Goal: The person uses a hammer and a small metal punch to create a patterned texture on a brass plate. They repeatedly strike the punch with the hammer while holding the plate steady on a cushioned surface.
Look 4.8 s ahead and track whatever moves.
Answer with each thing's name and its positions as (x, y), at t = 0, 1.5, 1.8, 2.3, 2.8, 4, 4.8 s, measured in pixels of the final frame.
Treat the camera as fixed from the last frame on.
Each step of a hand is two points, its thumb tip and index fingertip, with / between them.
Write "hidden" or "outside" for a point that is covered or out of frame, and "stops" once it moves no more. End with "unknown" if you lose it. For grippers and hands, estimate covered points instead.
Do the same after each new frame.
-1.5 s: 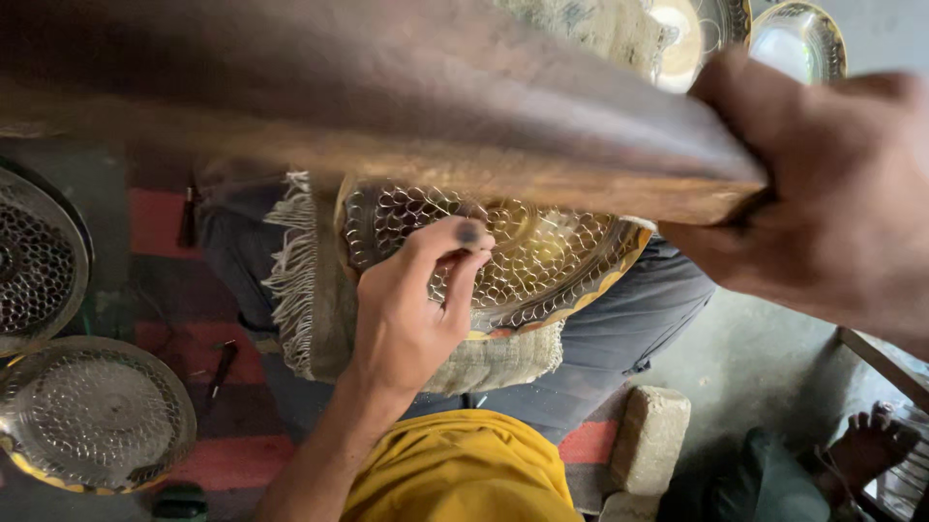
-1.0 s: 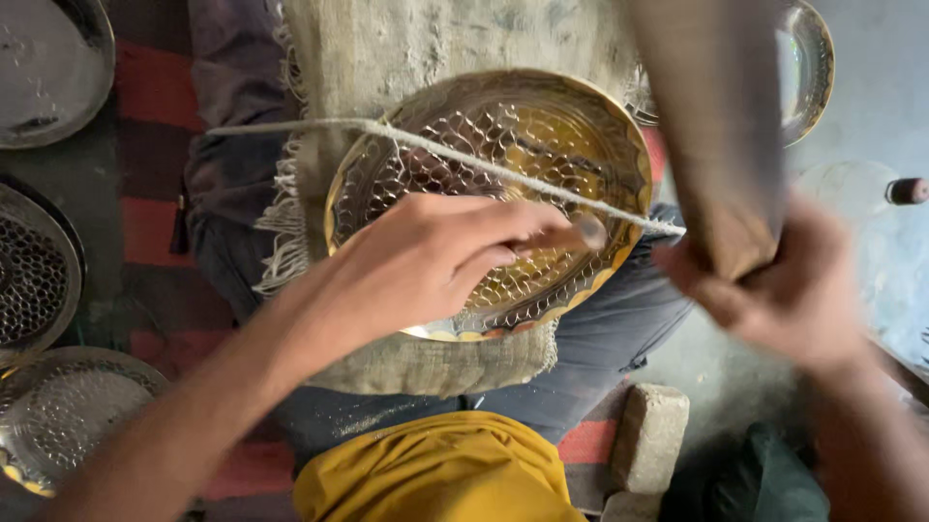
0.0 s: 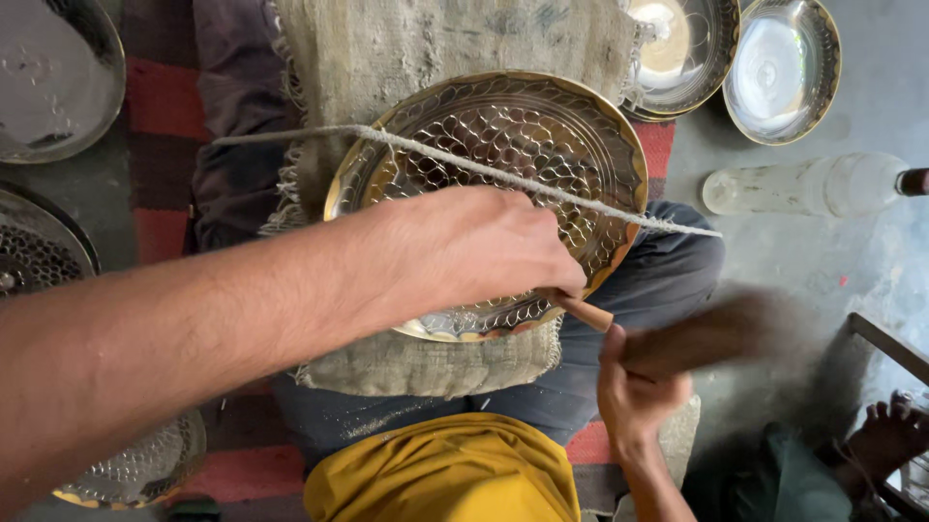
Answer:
wooden mallet stick: (704, 338) (456, 208) (379, 216) (532, 112) (783, 94) (723, 327) (590, 205)
small metal punch: (581, 309) (425, 258) (408, 256) (291, 218) (376, 244) (572, 291) (517, 244)
left hand: (532, 270)/(547, 279) (455, 258)/(435, 236) (455, 265)/(419, 248) (366, 238)/(297, 211) (419, 273)/(392, 249) (477, 245)/(557, 261) (472, 254)/(500, 224)
right hand: (615, 328)/(621, 339) (606, 171)/(610, 135) (590, 174)/(589, 127) (619, 206)/(664, 155) (664, 179)/(692, 157) (604, 318)/(616, 329) (682, 232)/(706, 211)

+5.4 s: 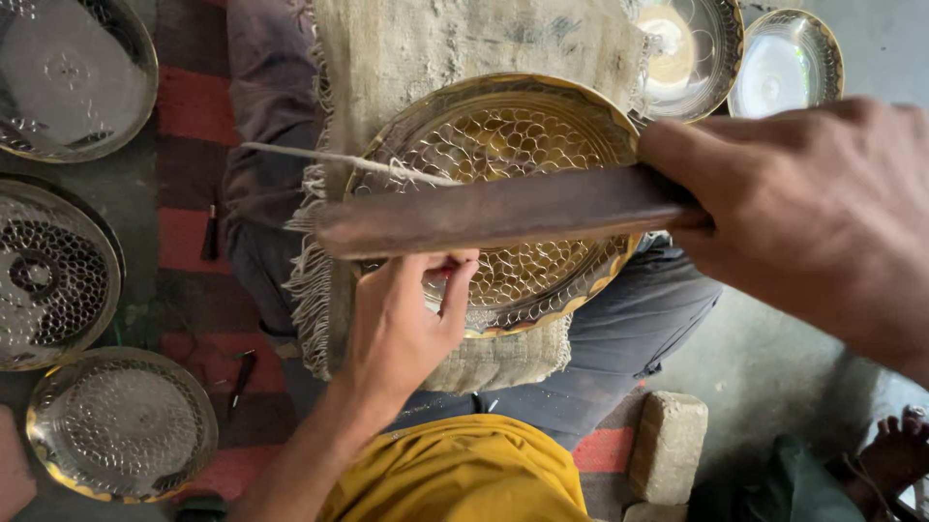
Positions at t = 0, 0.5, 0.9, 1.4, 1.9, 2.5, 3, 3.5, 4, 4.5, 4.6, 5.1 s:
wooden mallet stick: (508, 212) (790, 222) (681, 307) (692, 342) (752, 283) (585, 228) (460, 200) (766, 143) (818, 190) (629, 324) (743, 362) (712, 278)
small metal punch: (443, 261) (577, 272) (580, 292) (573, 317) (564, 279) (515, 250) (421, 251) (519, 240) (542, 257) (567, 307) (570, 315) (550, 245)
left hand: (473, 265)/(459, 238) (489, 259)/(567, 249) (489, 259)/(571, 272) (507, 272)/(557, 293) (465, 260)/(550, 259) (474, 263)/(504, 233) (455, 268)/(432, 251) (493, 266)/(512, 226) (493, 272)/(535, 234) (490, 270)/(555, 283) (502, 277)/(550, 295) (499, 252)/(556, 233)
right hand: (678, 205)/(674, 177) (622, 302)/(647, 295) (632, 322)/(640, 329) (603, 335)/(613, 348) (628, 315)/(635, 327) (670, 252)/(704, 228) (648, 190)/(660, 170) (654, 303)/(660, 281) (676, 273)/(708, 268) (609, 342)/(630, 345) (599, 346)/(612, 361) (609, 331)/(618, 339)

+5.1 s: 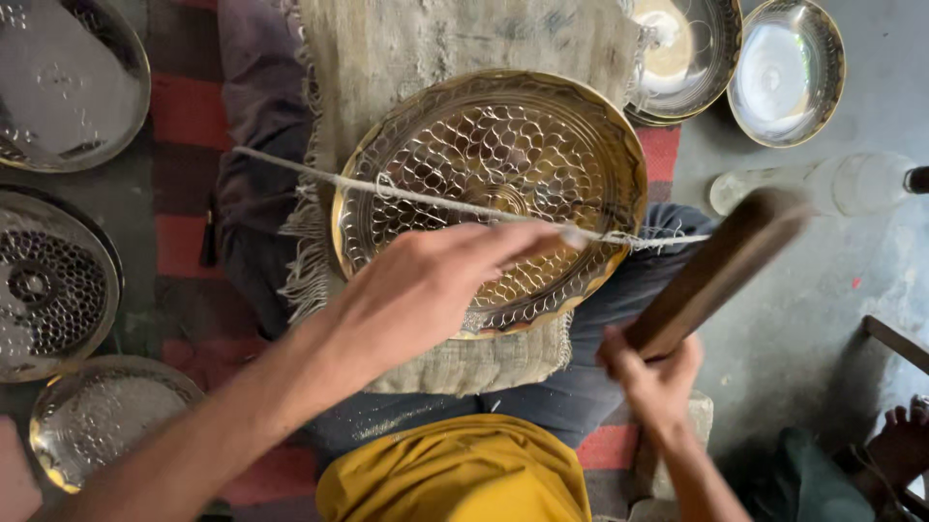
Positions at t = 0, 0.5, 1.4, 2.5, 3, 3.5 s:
wooden mallet stick: (714, 273) (784, 131) (730, 444) (570, 448) (582, 453) (585, 451)
small metal punch: (549, 244) (515, 247) (272, 228) hidden hidden hidden
patterned brass plate: (489, 203) (489, 203) (489, 203) (505, 226) (157, 291) outside
white rope: (479, 210) (479, 210) (474, 232) (450, 321) stops
left hand: (497, 252)/(555, 231) (479, 273)/(504, 224) (311, 217)/(279, 206) (379, 243)/(286, 244) unknown
right hand: (611, 328)/(620, 336) (700, 246)/(717, 229) (654, 401)/(675, 387) (577, 456)/(571, 414) (576, 439)/(576, 415) (569, 424)/(571, 417)

